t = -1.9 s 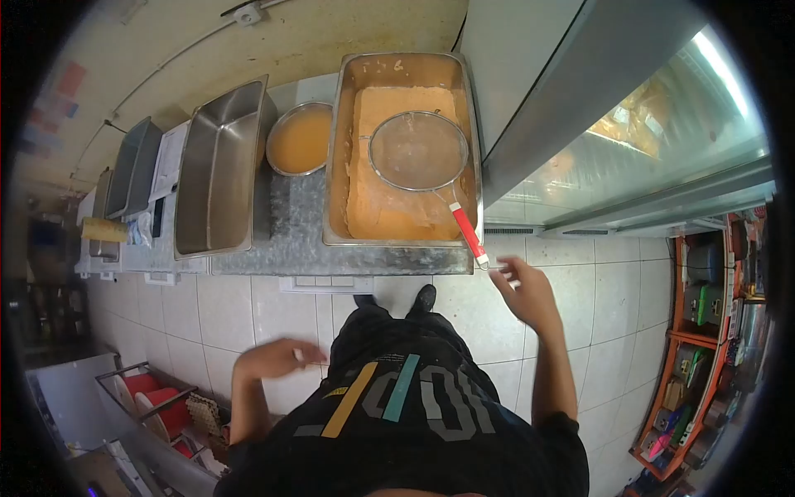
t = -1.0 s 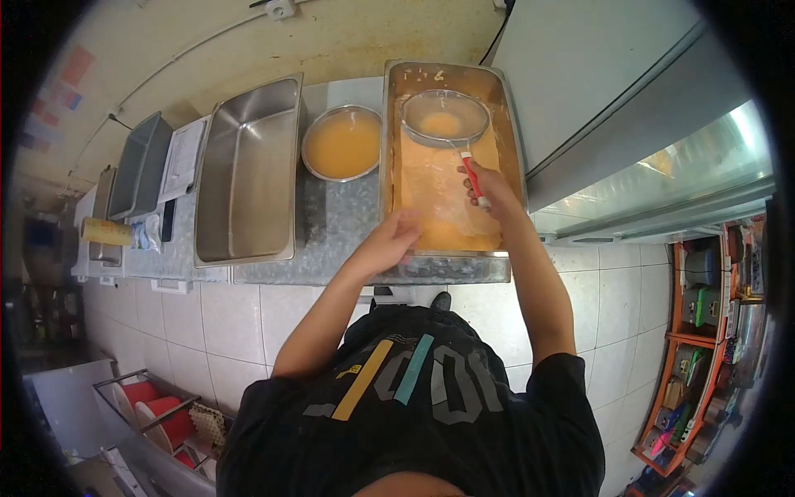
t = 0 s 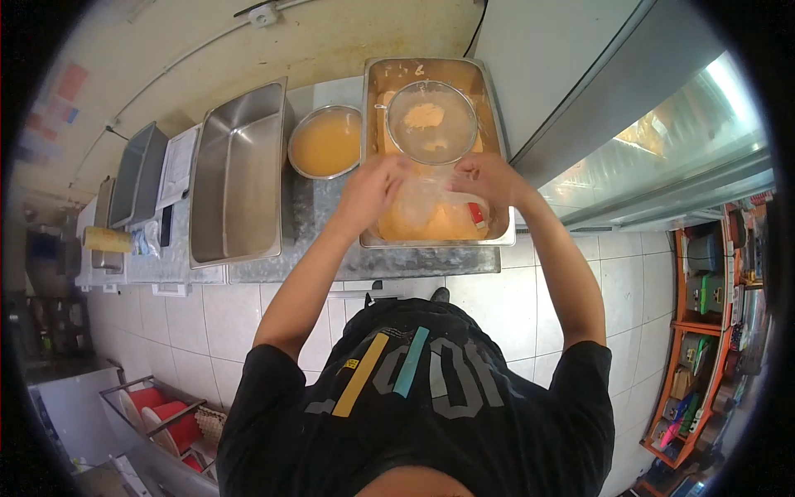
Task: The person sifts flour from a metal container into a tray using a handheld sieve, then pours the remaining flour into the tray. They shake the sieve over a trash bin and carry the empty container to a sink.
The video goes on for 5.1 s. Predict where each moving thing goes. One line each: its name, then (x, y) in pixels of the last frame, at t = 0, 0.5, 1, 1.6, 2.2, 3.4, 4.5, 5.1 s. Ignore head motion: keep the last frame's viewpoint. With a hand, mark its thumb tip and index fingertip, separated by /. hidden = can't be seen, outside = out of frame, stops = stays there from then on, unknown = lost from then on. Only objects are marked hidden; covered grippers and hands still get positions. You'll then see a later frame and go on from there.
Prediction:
left hand: (405, 179)/(405, 171) (427, 166)/(413, 144) (420, 200)/(423, 192) (391, 168)/(413, 162) (421, 191)/(422, 176) (412, 178)/(415, 180) (385, 145)/(435, 149) (388, 143)/(421, 151)
right hand: (454, 180)/(455, 170) (452, 171)/(453, 170) (427, 180)/(434, 180) (412, 217)/(417, 216) (442, 178)/(445, 177) (435, 176)/(436, 170) (427, 202)/(433, 196) (407, 238)/(409, 230)

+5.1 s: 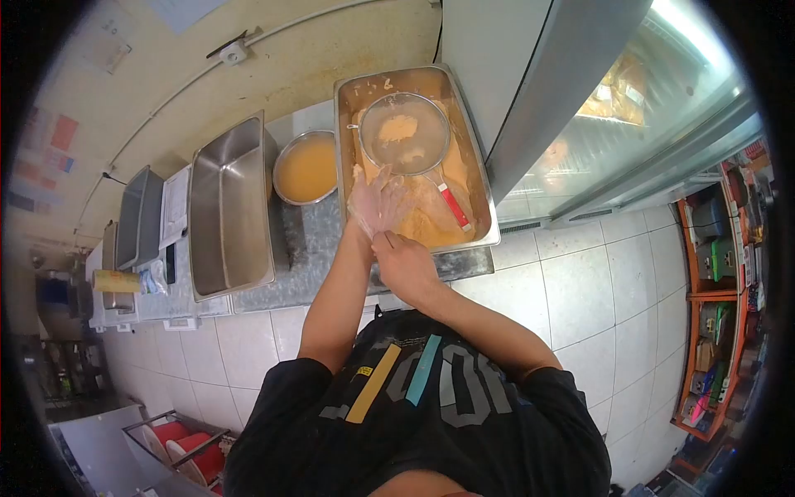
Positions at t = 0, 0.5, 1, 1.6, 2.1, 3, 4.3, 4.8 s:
metal mesh sieve with red handle: (405, 135) (403, 136) (392, 127) (392, 137) (392, 137) (392, 137) (387, 125) (387, 119)
left hand: (357, 162)/(393, 164) (413, 205)/(414, 200) (402, 202)/(400, 203) (402, 219)/(394, 190) (420, 182)/(418, 185) (446, 227)/(441, 231) (372, 190)/(369, 185) (373, 201)/(373, 199)
right hand: (385, 251)/(385, 243) (439, 198)/(451, 193) (440, 194)/(447, 194) (439, 186)/(454, 196) (455, 180)/(463, 167) (467, 171)/(441, 165) (443, 184)/(448, 185) (399, 185)/(407, 166)

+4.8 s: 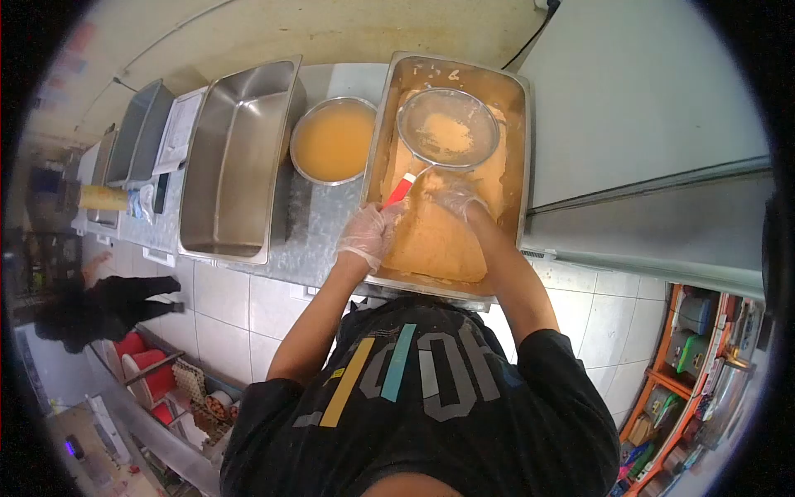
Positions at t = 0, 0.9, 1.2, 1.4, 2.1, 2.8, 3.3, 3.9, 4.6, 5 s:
right hand: (428, 194)/(443, 173) (477, 124)/(468, 128) (464, 221)/(466, 211) (454, 248)/(450, 234) (481, 123)/(466, 122) (454, 203)/(472, 198) (390, 218)/(392, 212) (456, 203)/(442, 200) (445, 261)/(443, 253) (423, 185)/(434, 171)

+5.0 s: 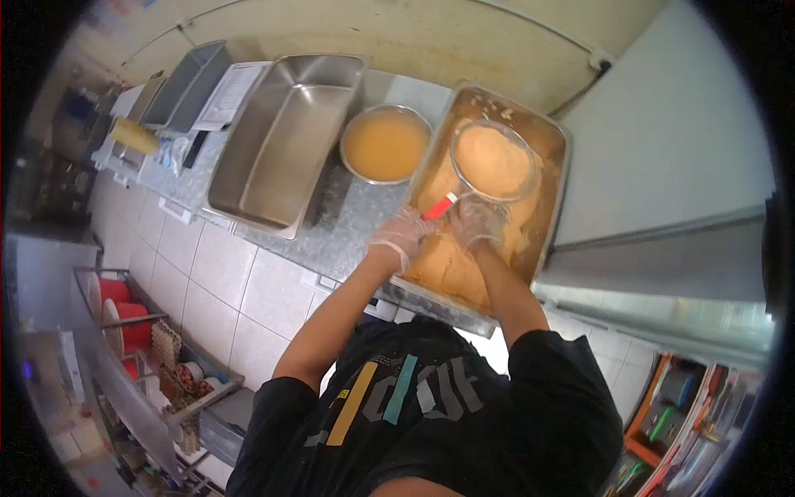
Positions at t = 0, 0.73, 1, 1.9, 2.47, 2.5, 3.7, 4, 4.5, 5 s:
right hand: (458, 205)/(470, 195) (474, 227)/(462, 222) (517, 152)/(502, 152) (443, 218)/(454, 215) (438, 244)/(426, 246) (447, 241)/(433, 245) (455, 216)/(466, 202) (417, 246)/(413, 235) (474, 239)/(459, 239) (505, 246)/(503, 244)

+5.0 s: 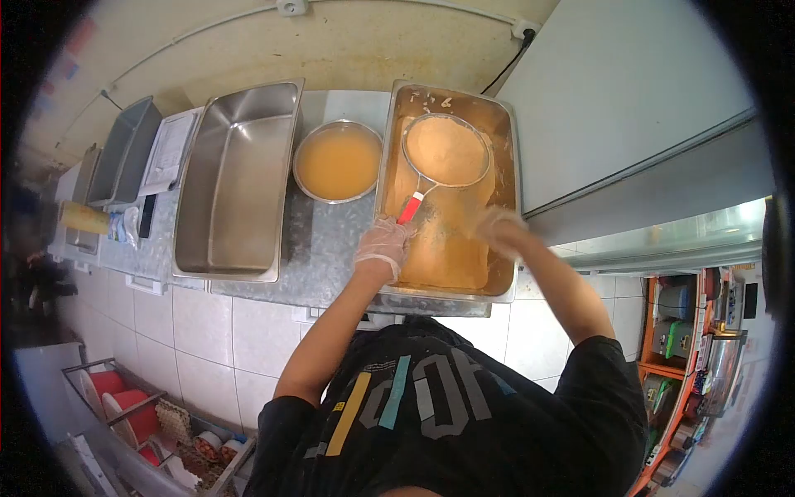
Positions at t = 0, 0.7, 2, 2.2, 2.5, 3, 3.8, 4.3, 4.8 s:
metal mesh sieve with red handle: (446, 153) (452, 144) (445, 148) (443, 149) (441, 153) (424, 170) (435, 159) (449, 152) (443, 154)
left hand: (404, 236)/(409, 228) (407, 204)/(401, 198) (406, 205)/(395, 195) (409, 206)/(398, 198) (402, 225)/(398, 207) (402, 241)/(394, 245) (398, 245)/(403, 231) stops
right hand: (479, 228)/(476, 226) (456, 176)/(467, 177) (392, 242)/(383, 243) (440, 218)/(425, 222) (486, 165)/(467, 165) (477, 240)/(470, 240) (402, 255)/(397, 240) (425, 243)/(414, 246) (491, 164)/(481, 164)

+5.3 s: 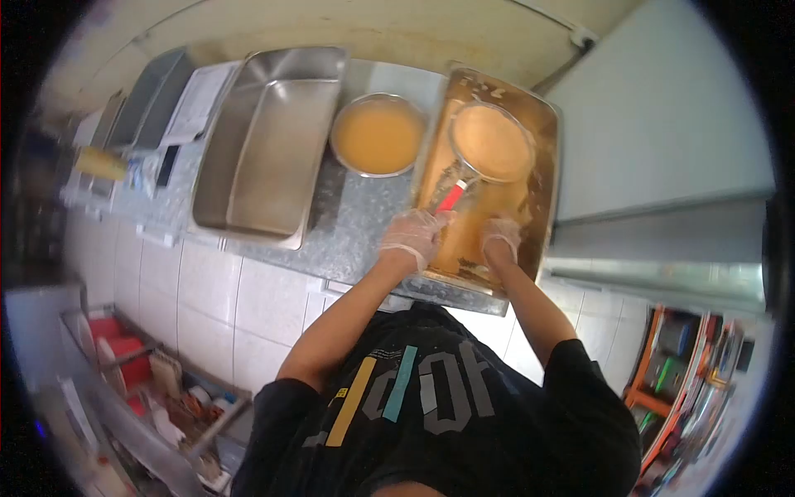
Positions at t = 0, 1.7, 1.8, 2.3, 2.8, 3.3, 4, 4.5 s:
metal mesh sieve with red handle: (491, 145) (482, 150) (477, 150) (479, 157) (482, 164) (484, 171) (484, 146) (488, 151)
left hand: (437, 227)/(445, 217) (434, 233)/(440, 224) (431, 232)/(440, 224) (444, 232)/(436, 230) (440, 237)/(443, 230) (440, 237)/(438, 231) (446, 241)/(454, 223) (441, 266)/(452, 243)
right hand: (488, 222)/(493, 222) (506, 204)/(504, 193) (500, 244)/(490, 236) (448, 220)/(455, 210) (364, 257)/(363, 243) (410, 256)/(402, 250) (513, 182)/(509, 179) (474, 195)/(465, 207)

